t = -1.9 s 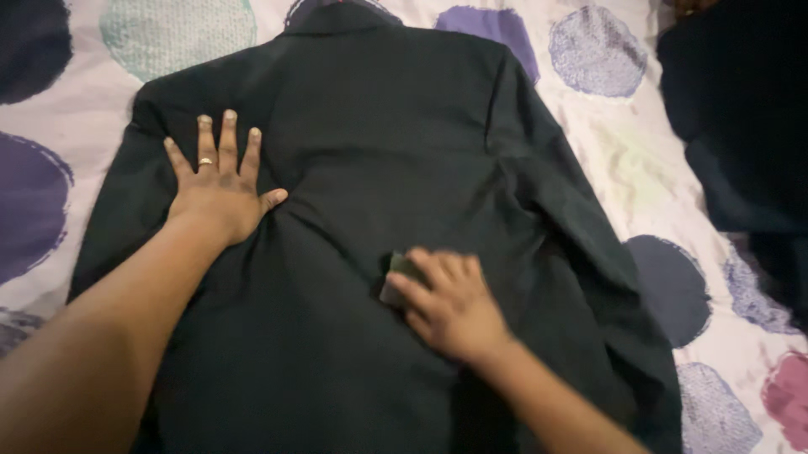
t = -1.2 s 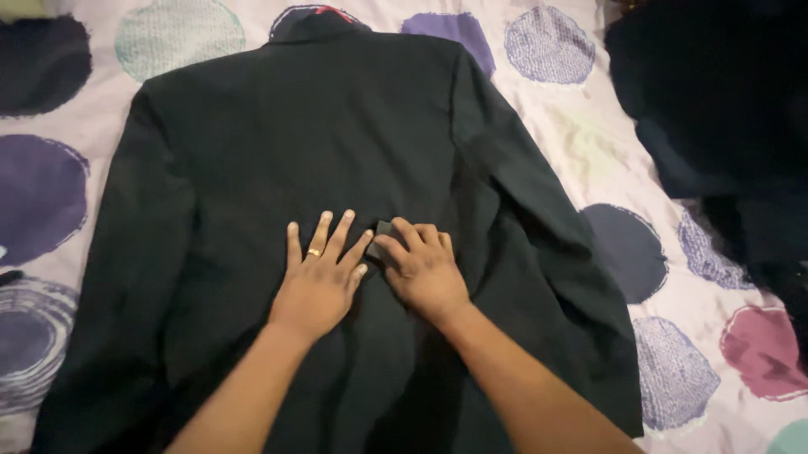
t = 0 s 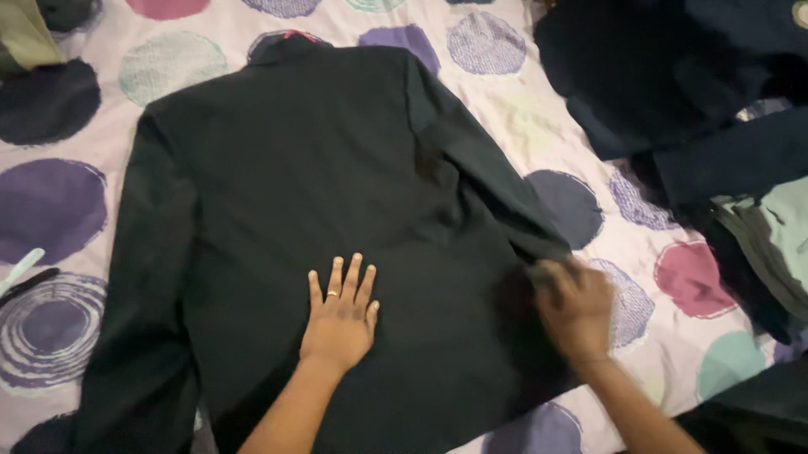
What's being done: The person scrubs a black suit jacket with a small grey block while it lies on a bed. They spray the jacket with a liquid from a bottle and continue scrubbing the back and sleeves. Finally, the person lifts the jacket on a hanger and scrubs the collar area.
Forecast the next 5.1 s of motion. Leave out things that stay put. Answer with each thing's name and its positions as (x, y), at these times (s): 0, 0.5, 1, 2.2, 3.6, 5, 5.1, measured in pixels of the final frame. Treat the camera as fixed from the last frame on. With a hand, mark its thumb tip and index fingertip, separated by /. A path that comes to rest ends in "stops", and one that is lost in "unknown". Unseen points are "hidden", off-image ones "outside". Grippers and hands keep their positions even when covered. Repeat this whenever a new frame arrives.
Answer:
small grey block: (545, 274) (491, 304) (413, 326) (417, 292) (419, 269) stops
left hand: (375, 305)/(370, 267) (378, 309)/(372, 268) (385, 332)/(375, 285) (353, 323)/(353, 266) (351, 328)/(359, 243) (360, 332)/(366, 242) (360, 333)/(364, 245)
right hand: (540, 286)/(543, 264) (500, 323)/(491, 305) (426, 355)/(411, 320) (428, 314)/(416, 266) (421, 292)/(412, 257) (425, 289)/(419, 255) (425, 291)/(418, 258)

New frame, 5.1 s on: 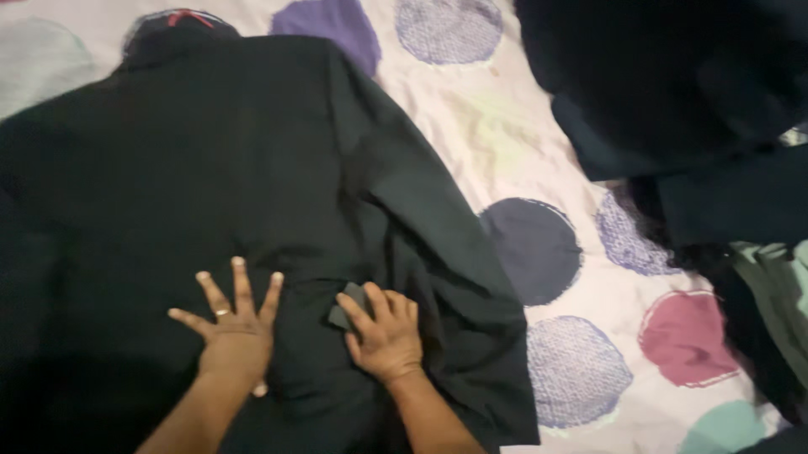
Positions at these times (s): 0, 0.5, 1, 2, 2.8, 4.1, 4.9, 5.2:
small grey block: (348, 306) (354, 310) (357, 306) (443, 201) (376, 138) (390, 129) (399, 167) (401, 201)
left hand: (262, 392)/(278, 275) (315, 281)/(286, 265) (361, 178)/(354, 140) (359, 177)/(350, 137) (360, 182)/(348, 146) stops
right hand: (352, 332)/(341, 297) (354, 339)/(346, 301) (356, 340)/(348, 295) (447, 231)/(448, 189) (377, 161)/(385, 119) (397, 146)/(387, 118) (416, 186)/(409, 148) (424, 222)/(412, 183)

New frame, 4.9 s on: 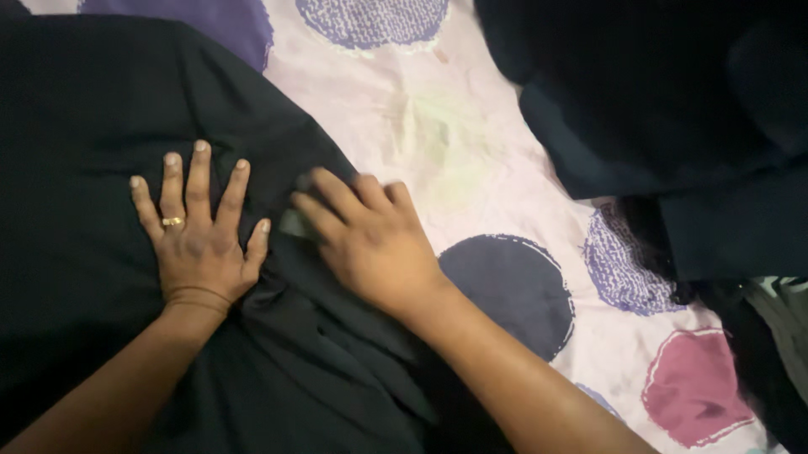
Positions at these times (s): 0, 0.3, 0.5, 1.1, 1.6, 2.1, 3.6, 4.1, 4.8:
black suit jacket with red hanger: (107, 290) (107, 290) (107, 290) (107, 290) (107, 290) (107, 290) (107, 290) (110, 305) (113, 325)
small grey block: (304, 212) (309, 260) (361, 224) (365, 230) (366, 225) (369, 223) (359, 224) (364, 227) (368, 220)
left hand: (265, 220)/(244, 164) (269, 221)/(249, 166) (267, 223)/(245, 166) (274, 225)/(253, 165) (273, 222)/(251, 164) (276, 223)/(255, 163) (234, 224)/(205, 164) unknown
right hand: (334, 234)/(316, 186) (346, 285)/(322, 236) (363, 255)/(360, 206) (359, 260)/(360, 210) (362, 256)/(360, 206) (364, 257)/(364, 205) (356, 252)/(354, 210) (360, 253)/(356, 208) (375, 246)/(372, 197)

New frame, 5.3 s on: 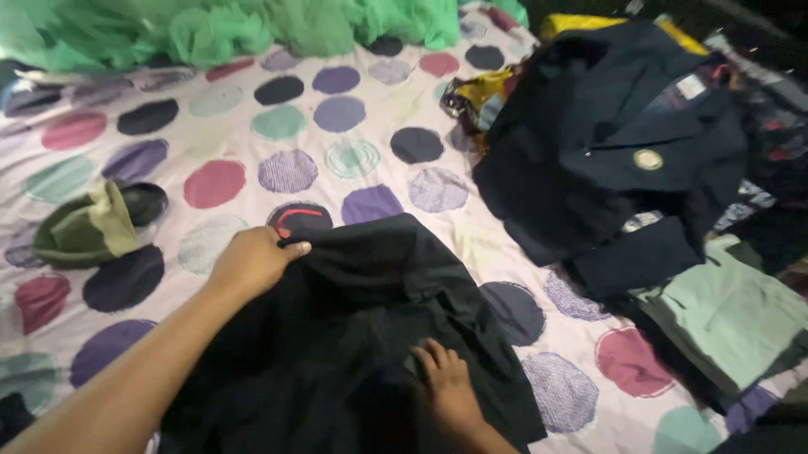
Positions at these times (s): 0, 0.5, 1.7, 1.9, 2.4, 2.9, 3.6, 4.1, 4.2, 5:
black suit jacket with red hanger: (335, 359) (315, 371) (254, 358) (237, 354) (204, 330) (204, 336) (197, 323) (152, 326) (149, 314) (167, 315)
small grey block: (419, 364) (353, 303) (381, 384) (279, 289) (391, 388) (213, 375) (332, 343) (197, 174) (342, 218) (505, 269)
left hand: (306, 247)/(277, 251) (332, 206)/(295, 193) (231, 111)/(194, 126) (225, 111)/(180, 127) outside/(109, 16) outside/(116, 2) outside/(86, 11) outside/(30, 21) outside outside
right hand: (413, 380)/(414, 346) (333, 336)/(353, 276) (369, 394)/(378, 349) (263, 341)/(278, 293) (380, 396)/(392, 350) (237, 420)/(199, 372) (311, 377)/(300, 339) (237, 256)/(190, 207) (355, 263)/(340, 219) (478, 295)/(491, 257)

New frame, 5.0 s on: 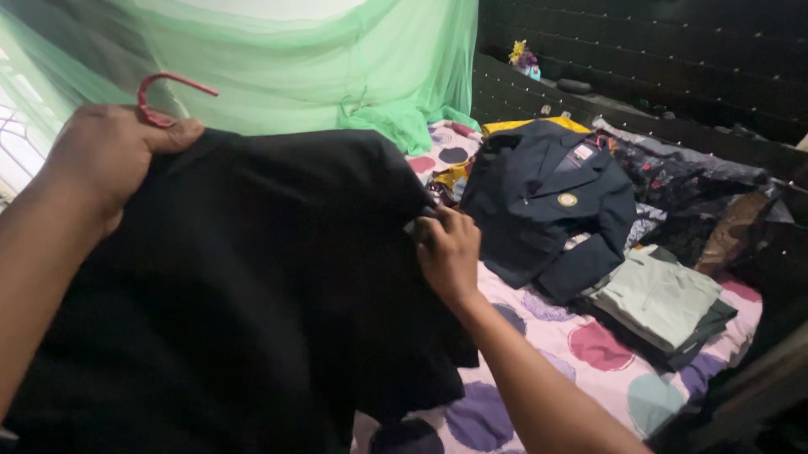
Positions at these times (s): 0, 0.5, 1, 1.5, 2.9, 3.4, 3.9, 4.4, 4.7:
black suit jacket with red hanger: (227, 303) (233, 311) (257, 317) (245, 308) (253, 288) (249, 261) (223, 256) (222, 238) (214, 239)
small grey block: (422, 224) (376, 193) (261, 199) (290, 198) (255, 215) (311, 270) (321, 376) (256, 318) (323, 304)
left hand: (199, 123)/(200, 141) (216, 133)/(211, 147) (271, 136)/(260, 150) (251, 110)/(260, 133) (238, 77)/(247, 101) (220, 74)/(221, 72) (195, 47)/(198, 48) outside/(213, 7) (179, 4)/outside
right hand: (412, 243)/(412, 218) (378, 220)/(374, 197) (280, 238)/(274, 205) (288, 237)/(299, 197) (249, 253)/(264, 211) (300, 290)/(313, 259) (321, 395)/(306, 368) (270, 350)/(263, 323) (324, 325)/(323, 293)

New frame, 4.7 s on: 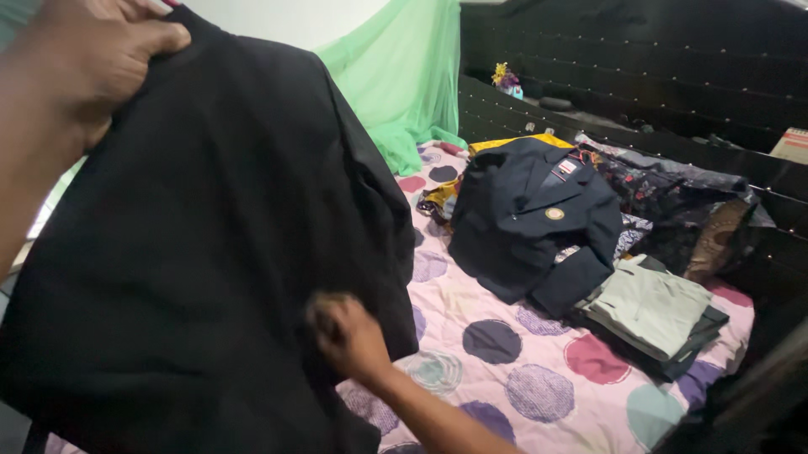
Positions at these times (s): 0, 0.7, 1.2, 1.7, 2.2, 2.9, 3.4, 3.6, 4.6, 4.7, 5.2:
black suit jacket with red hanger: (215, 252) (230, 249) (235, 250) (235, 259) (189, 267) (185, 266) (199, 264) (212, 268) (220, 255) (234, 251) (265, 277)
small grey block: (321, 314) (328, 309) (336, 262) (343, 217) (349, 175) (395, 195) (453, 224) (400, 179) (442, 315) (466, 272) (323, 300)
left hand: (183, 37)/(180, 30) (188, 58)/(199, 67) (188, 79)/(206, 78) (200, 100)/(219, 94) (123, 99)/(140, 84) (100, 118)/(95, 97) (111, 111)/(109, 89) (118, 109)/(124, 82) (123, 100)/(124, 79) (135, 95)/(137, 84) (262, 118)/(266, 111)
right hand: (322, 335)/(321, 303) (327, 330)/(325, 301) (410, 299)/(399, 285) (353, 252)/(339, 230) (352, 215)/(351, 183) (394, 230)/(400, 199) (439, 234)/(450, 219) (392, 199)/(408, 175) (438, 318)/(434, 299) (456, 277)/(461, 262) (327, 324)/(307, 302)

